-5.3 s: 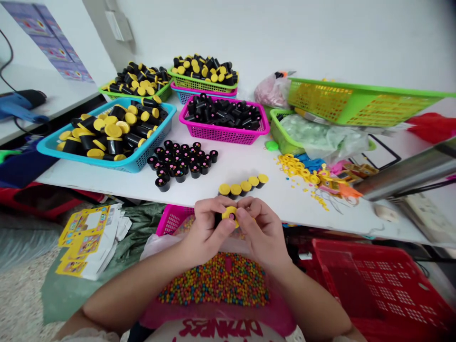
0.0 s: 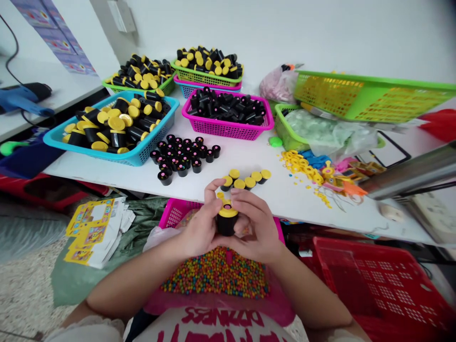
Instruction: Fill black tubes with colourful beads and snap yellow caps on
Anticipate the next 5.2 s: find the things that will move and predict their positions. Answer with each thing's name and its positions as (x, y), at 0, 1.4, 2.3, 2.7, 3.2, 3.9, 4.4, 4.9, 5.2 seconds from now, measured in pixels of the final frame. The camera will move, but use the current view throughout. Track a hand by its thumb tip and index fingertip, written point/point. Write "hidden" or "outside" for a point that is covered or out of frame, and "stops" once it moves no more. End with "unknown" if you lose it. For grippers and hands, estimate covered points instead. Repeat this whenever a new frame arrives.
black tube: (226, 224) (235, 233) (227, 191) stops
yellow flip cap: (227, 209) (235, 217) (226, 185) stops
black tube: hidden hidden hidden hidden (231, 193) (220, 196) (224, 216) (229, 213) (232, 213)
yellow flip cap: hidden hidden (340, 160) (300, 155) (236, 179) (229, 192) (232, 210) (230, 201) (233, 205)
left hand: (223, 197)/(227, 184) (228, 202)/(239, 201) (213, 172)/(206, 156) (214, 156)/(208, 149) (235, 203)/(238, 162) (226, 202)/(228, 171) (225, 192)/(232, 183) (227, 191)/(236, 186) (228, 208)/(238, 189)
right hand: (219, 236)/(232, 206) (228, 241)/(233, 216) (337, 158)/(337, 157) (300, 158)/(301, 157) (255, 192)/(248, 195) (246, 208)/(238, 210) (229, 220)/(231, 209) (234, 217)/(229, 196) (239, 218)/(239, 208)

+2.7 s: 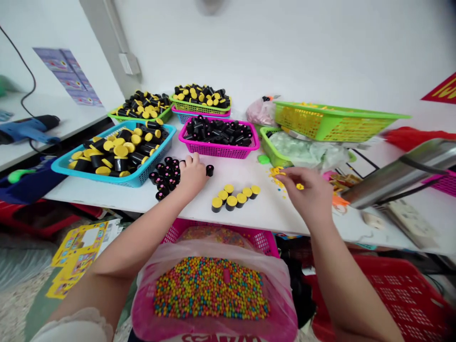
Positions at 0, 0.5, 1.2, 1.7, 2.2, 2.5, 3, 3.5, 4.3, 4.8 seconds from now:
black tube: hidden (221, 209) (210, 212) (215, 230) (220, 227) (222, 227) (224, 239) (220, 231) (218, 203) (218, 203)
yellow flip cap: (279, 173) (224, 197) (220, 208) (223, 225) (222, 217) (224, 220) (225, 236) (218, 227) (216, 198) (216, 198)
left hand: (208, 175)/(203, 169) (225, 218)/(226, 182) (218, 217)/(218, 190) (217, 209)/(223, 200) (219, 207)/(227, 202) (220, 223)/(228, 205) (206, 239)/(244, 247) (215, 234)/(229, 219) (209, 180)/(206, 168) (217, 168)/(212, 164)
right hand: (279, 175)/(281, 174) (241, 207)/(234, 210) (235, 222)/(227, 223) (222, 234)/(220, 223) (226, 231)/(220, 211) (229, 231)/(228, 222) (221, 241)/(216, 227) (262, 225)/(258, 201) (336, 192)/(323, 187) (286, 188)/(283, 183)

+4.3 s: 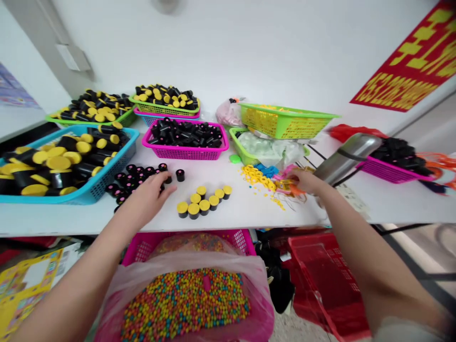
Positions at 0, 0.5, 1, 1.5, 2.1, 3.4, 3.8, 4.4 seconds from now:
black tube: (180, 175) (180, 171) (191, 234) (178, 232) (187, 244) (197, 245) (167, 223) (179, 212)
yellow flip cap: hidden (249, 179) (191, 216) (183, 227) (185, 231) (195, 233) (166, 217) (180, 206)
left hand: (174, 186)/(172, 174) (185, 173)/(181, 169) (202, 244)/(197, 230) (192, 239)/(186, 230) (187, 226)/(193, 216) unknown
right hand: (296, 184)/(286, 180) (250, 187)/(247, 181) (197, 227)/(188, 220) (193, 237)/(183, 229) (188, 262)/(191, 229) (195, 252)/(200, 224) unknown

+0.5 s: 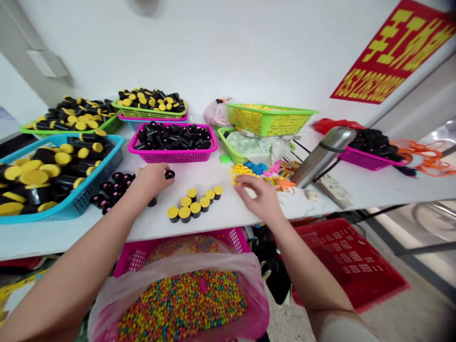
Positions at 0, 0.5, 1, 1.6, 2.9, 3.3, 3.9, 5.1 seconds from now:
black tube: (170, 175) (180, 238) (167, 237) (176, 249) (185, 249) (158, 229) (169, 217) (169, 217)
yellow flip cap: (236, 179) (173, 221) (171, 232) (174, 236) (182, 237) (157, 223) (170, 211) (170, 211)
left hand: (175, 176)/(170, 172) (192, 247)/(187, 234) (182, 244)/(176, 235) (176, 231)/(183, 219) unknown
right hand: (238, 186)/(235, 181) (184, 231)/(174, 225) (183, 241)/(171, 234) (179, 267)/(179, 233) (185, 256)/(188, 227) unknown

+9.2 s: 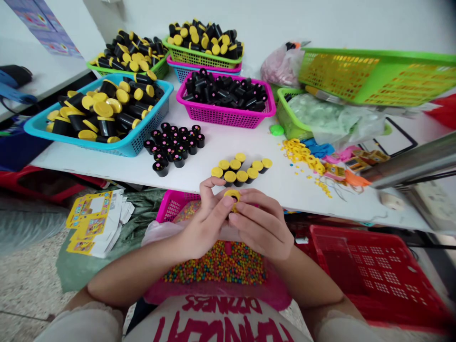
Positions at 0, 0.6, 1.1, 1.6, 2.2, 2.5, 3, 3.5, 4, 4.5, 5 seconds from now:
black tube: (229, 204) (227, 199) (228, 204) (233, 207) (239, 206) (225, 205) (214, 194) (223, 220) (230, 228) (206, 183) (221, 182)
yellow flip cap: (232, 198) (242, 178) (357, 157) hidden hidden hidden hidden hidden hidden hidden hidden
yellow flip cap: hidden hidden hidden hidden (342, 143) (223, 192) (222, 193) (224, 211) (232, 221) (205, 177) (221, 177)
left hand: (228, 196)/(225, 187) (225, 181)/(222, 181) (226, 193)/(221, 184) (233, 197)/(229, 188) (235, 201)/(234, 190) (217, 199)/(218, 184) (219, 192)/(214, 181) (220, 190)/(223, 188) (228, 229)/(233, 201) (215, 189)/(203, 163) (226, 185)/(211, 153)
right hand: (237, 224)/(230, 225) (256, 178)/(256, 172) (366, 154)/(367, 153) (349, 157)/(349, 152) (327, 153)/(334, 142) (239, 207)/(231, 207) (240, 211)/(225, 207) (224, 228)/(222, 206) (245, 235)/(240, 209) (252, 188)/(250, 160) unknown

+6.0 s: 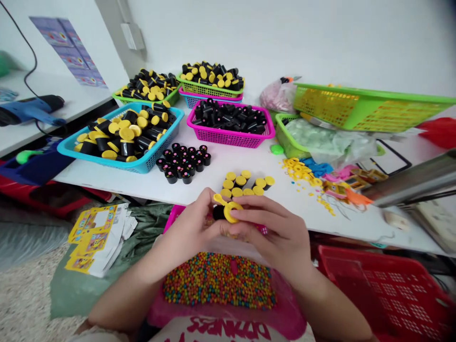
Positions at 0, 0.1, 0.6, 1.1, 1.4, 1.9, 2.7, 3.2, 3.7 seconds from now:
black tube: (219, 213) (223, 214) (227, 221) (228, 227) (227, 226) (232, 225) (235, 238) (238, 243) (206, 201)
yellow flip cap: (232, 212) (235, 210) (234, 218) (233, 220) (229, 215) (232, 212) (237, 225) (238, 229) (206, 195)
left hand: (233, 222)/(223, 211) (234, 224)/(227, 212) (222, 214)/(228, 216) (217, 213)/(225, 218) (219, 202)/(226, 201) (225, 206)/(227, 197) (227, 210)/(232, 191) (223, 217)/(227, 196) (215, 201)/(204, 176)
right hand: (236, 227)/(231, 217) (238, 224)/(234, 213) (239, 231)/(237, 218) (240, 236)/(235, 224) (232, 240)/(228, 218) (233, 227)/(239, 201) (236, 237)/(233, 220) (240, 240)/(240, 223) (318, 171)/(319, 166)

